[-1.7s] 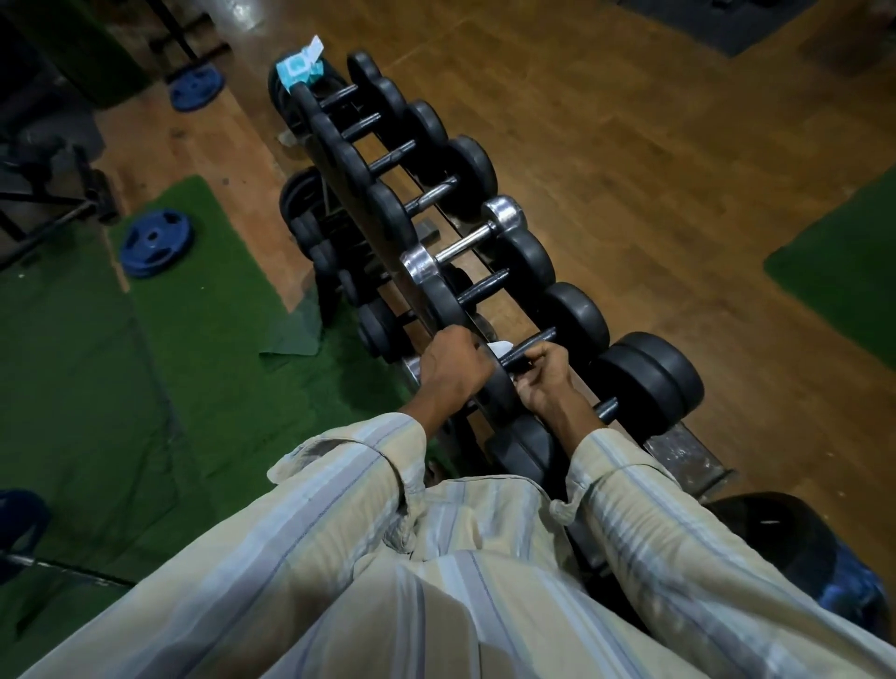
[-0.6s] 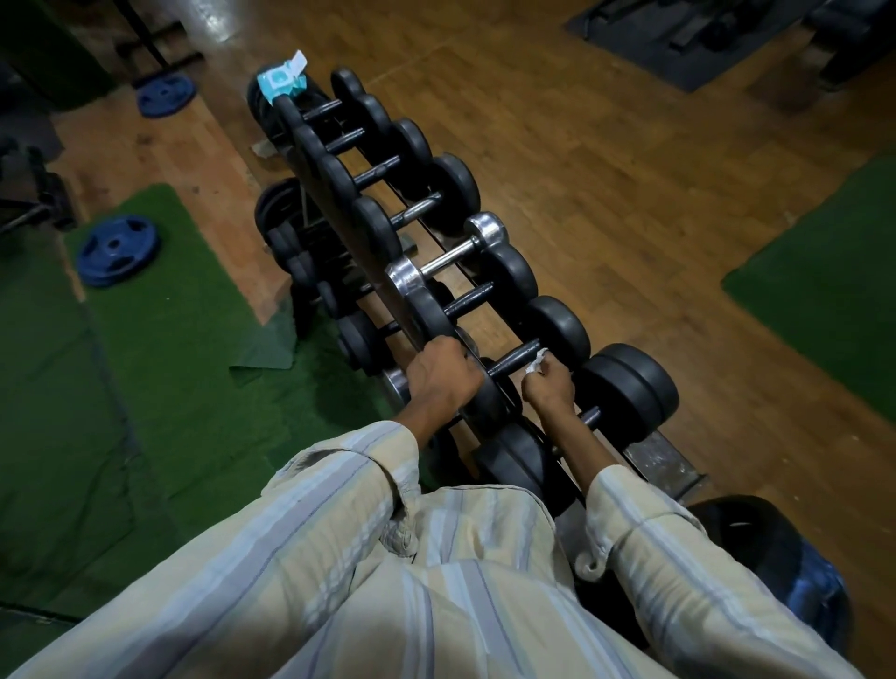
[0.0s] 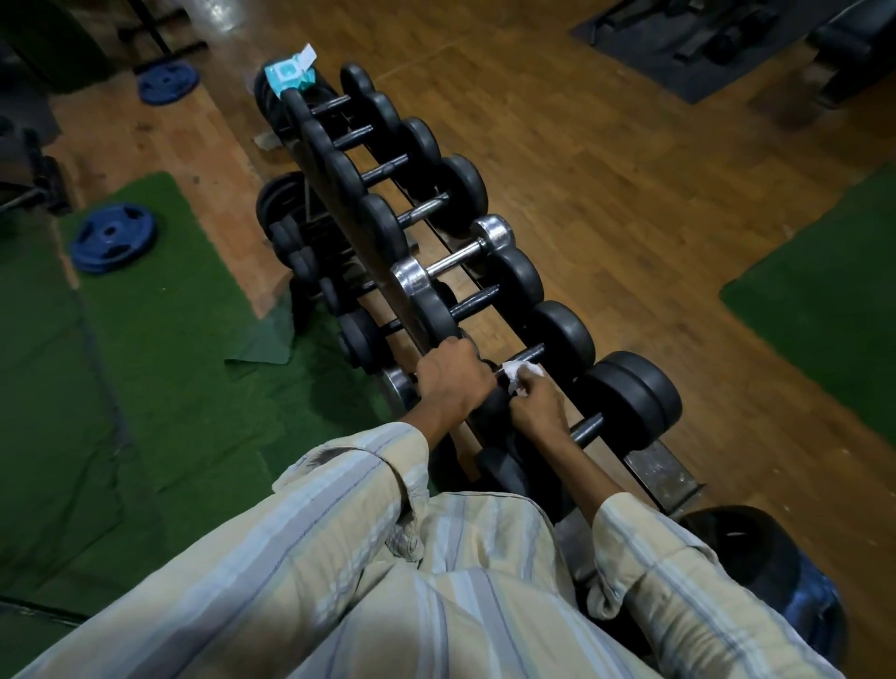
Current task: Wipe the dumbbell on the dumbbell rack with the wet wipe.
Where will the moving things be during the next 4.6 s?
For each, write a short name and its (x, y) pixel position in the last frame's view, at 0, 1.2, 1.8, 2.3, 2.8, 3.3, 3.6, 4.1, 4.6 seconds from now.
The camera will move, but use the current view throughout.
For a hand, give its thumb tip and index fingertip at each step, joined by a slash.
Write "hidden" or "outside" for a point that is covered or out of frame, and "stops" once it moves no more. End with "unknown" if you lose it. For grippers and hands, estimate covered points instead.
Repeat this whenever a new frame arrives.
white wet wipe: (519, 371) (524, 351) (520, 356) (532, 358) (532, 356) (512, 391) (511, 391) (527, 386) (549, 440)
left hand: (476, 360)/(468, 369) (472, 358)/(465, 371) (475, 358)/(470, 370) (477, 358)/(468, 367) (478, 358)/(467, 365) (481, 363)/(472, 363) (482, 367)/(473, 370) (489, 388)/(479, 376) (541, 476)/(484, 356)
right hand: (520, 403)/(510, 388) (544, 388)/(531, 340) (536, 380)/(530, 342) (517, 398)/(544, 347) (535, 360)/(529, 349) (508, 384)/(503, 380) (517, 393)/(513, 388) (538, 389)/(531, 375) (570, 461)/(543, 442)

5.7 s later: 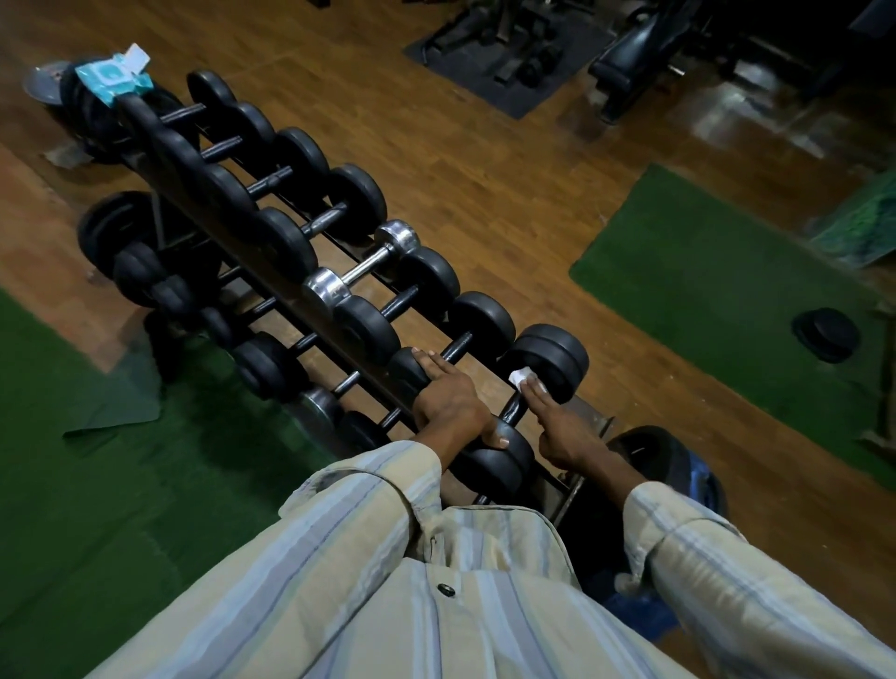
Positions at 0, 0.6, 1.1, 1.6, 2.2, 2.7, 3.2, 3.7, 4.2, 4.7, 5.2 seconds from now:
white wet wipe: (521, 378) (528, 377) (510, 390) (504, 400) (518, 424) (521, 379) (522, 391) (518, 390) (522, 403) (526, 416) (482, 414)
left hand: (504, 437)/(425, 347) (502, 438)/(427, 348) (504, 439)/(429, 346) (507, 441)/(428, 344) (501, 437)/(429, 347) (499, 436)/(425, 347) (499, 437)/(427, 346) (508, 441)/(432, 348) (508, 443)/(431, 349) (464, 423)/(424, 349) (435, 419)/(426, 405)
right hand: (551, 439)/(521, 380) (514, 398)/(522, 388) (537, 382)/(534, 387) (532, 401)/(533, 405) (520, 427)/(524, 441) (525, 397)/(511, 378) (525, 391)/(525, 399) (539, 374)/(527, 385) (512, 394)/(502, 419) (533, 420)/(536, 421) (502, 416)/(502, 420)

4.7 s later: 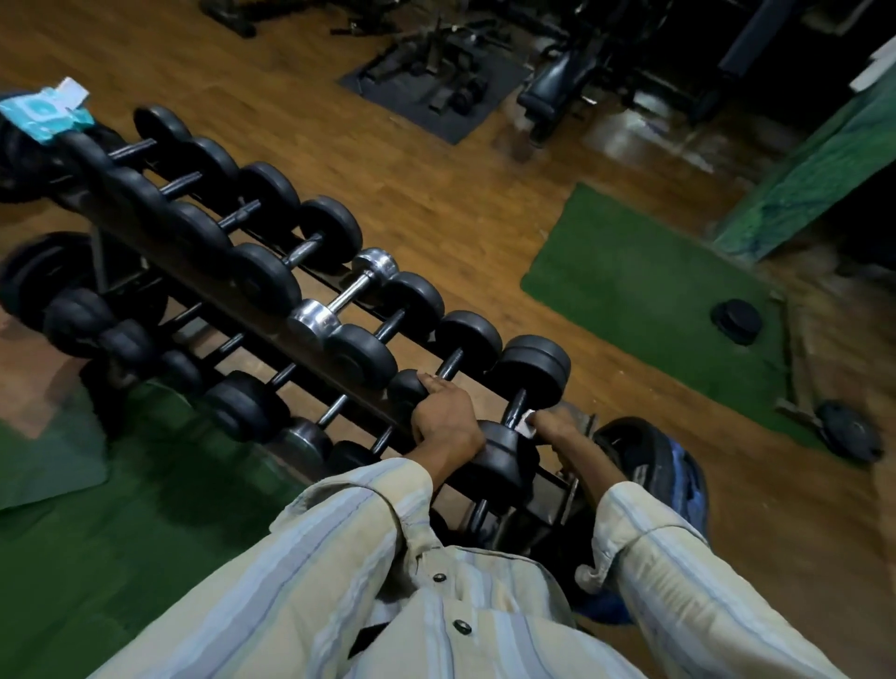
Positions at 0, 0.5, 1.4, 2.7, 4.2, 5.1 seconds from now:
white wet wipe: (529, 421) (498, 423) (481, 537) hidden (504, 521) (492, 505)
left hand: (477, 435)/(429, 369) (458, 434)/(445, 422) (446, 527)/(446, 518) (452, 521)/(446, 514) stops
right hand: (534, 425)/(540, 425) (514, 423)/(515, 427) (489, 542)/(494, 542) (476, 513)/(480, 523) (462, 523)/(504, 515) (463, 525)/(471, 527)

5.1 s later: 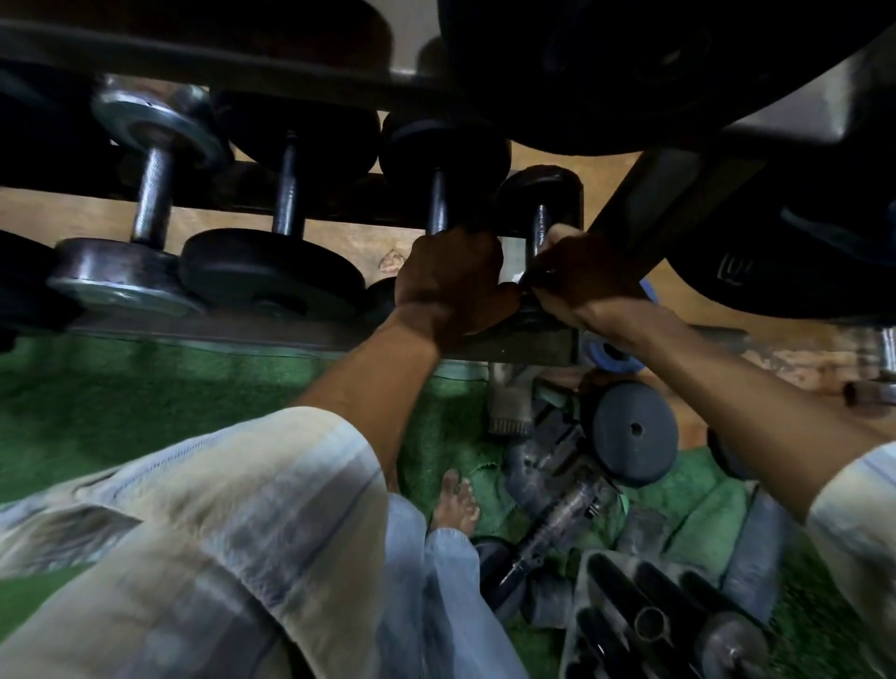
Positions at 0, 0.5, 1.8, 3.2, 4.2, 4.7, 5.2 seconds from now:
white wet wipe: (560, 220) (543, 210) (545, 203) (560, 212) (525, 241) (427, 263) (414, 264)
left hand: (516, 276)/(487, 269) (513, 275)/(487, 269) (492, 242)/(481, 256) (485, 245)/(473, 252) (424, 251)/(396, 242) (326, 220)/(297, 225) (322, 220)/(301, 223)
right hand: (523, 280)/(541, 275) (524, 240)/(550, 226) (532, 242)/(532, 243) (543, 229)/(554, 212) (514, 260)/(532, 232) (419, 248)/(443, 262) (450, 266)/(459, 274)

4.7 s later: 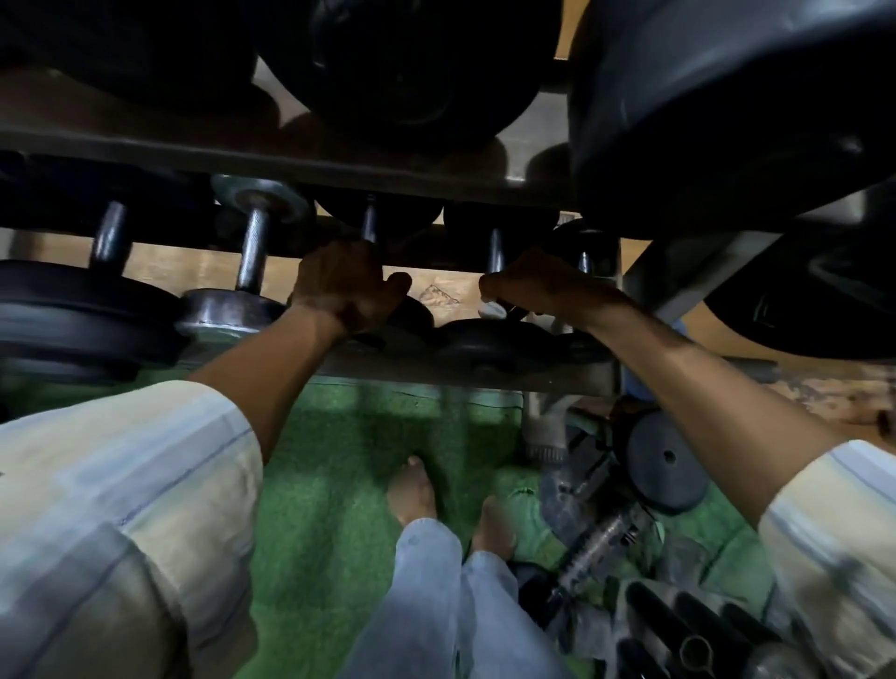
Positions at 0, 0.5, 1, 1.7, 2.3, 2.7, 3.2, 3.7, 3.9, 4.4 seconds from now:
white wet wipe: (493, 308) (480, 309) (468, 309) hidden hidden (464, 300) (481, 299) (486, 265) (483, 308) (499, 227)
right hand: (486, 295)/(507, 308) (507, 309)/(514, 315) (470, 316)/(480, 307) (504, 313)/(533, 310) (511, 315)/(519, 324) (472, 286)/(472, 302) (476, 308)/(489, 306) (492, 278)/(496, 270) (494, 315)/(493, 310) (507, 229)/(517, 236)

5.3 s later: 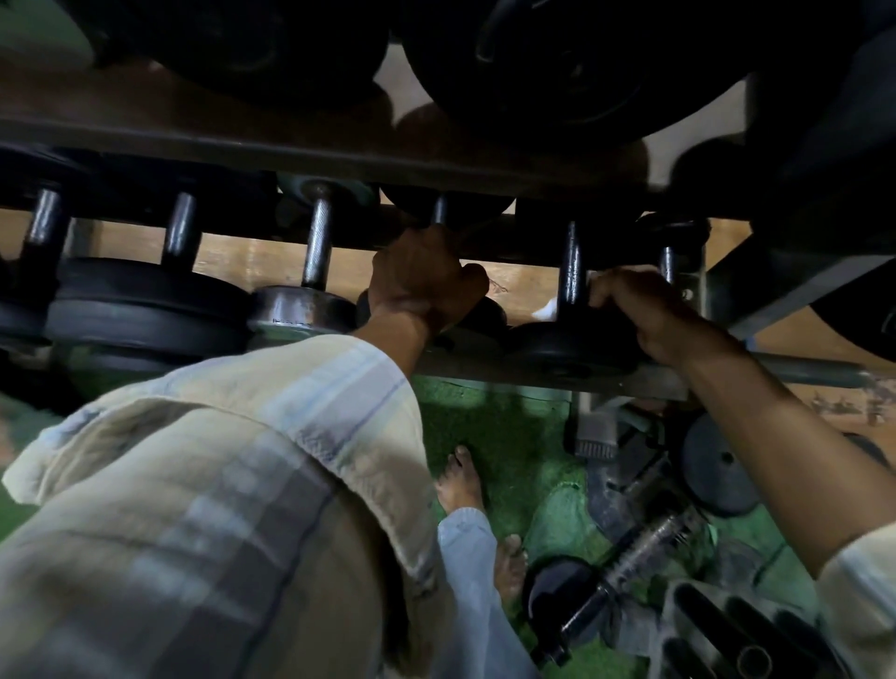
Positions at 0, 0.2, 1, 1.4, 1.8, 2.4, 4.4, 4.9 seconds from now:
white wet wipe: (547, 309) (554, 307) (581, 299) (555, 229) (552, 236) (548, 245) hidden hidden
left hand: (474, 269)/(451, 263) (475, 268)/(452, 260) (473, 270)/(453, 259) (476, 270)/(454, 266) (475, 267)/(453, 273) (475, 269)/(451, 275) (380, 247)/(372, 238) (378, 245)/(363, 235)
right hand: (592, 300)/(590, 298) (595, 301)/(595, 304) (590, 307)/(581, 316) (570, 252)/(564, 247) (544, 284)/(550, 273) (546, 264)/(557, 257) unknown

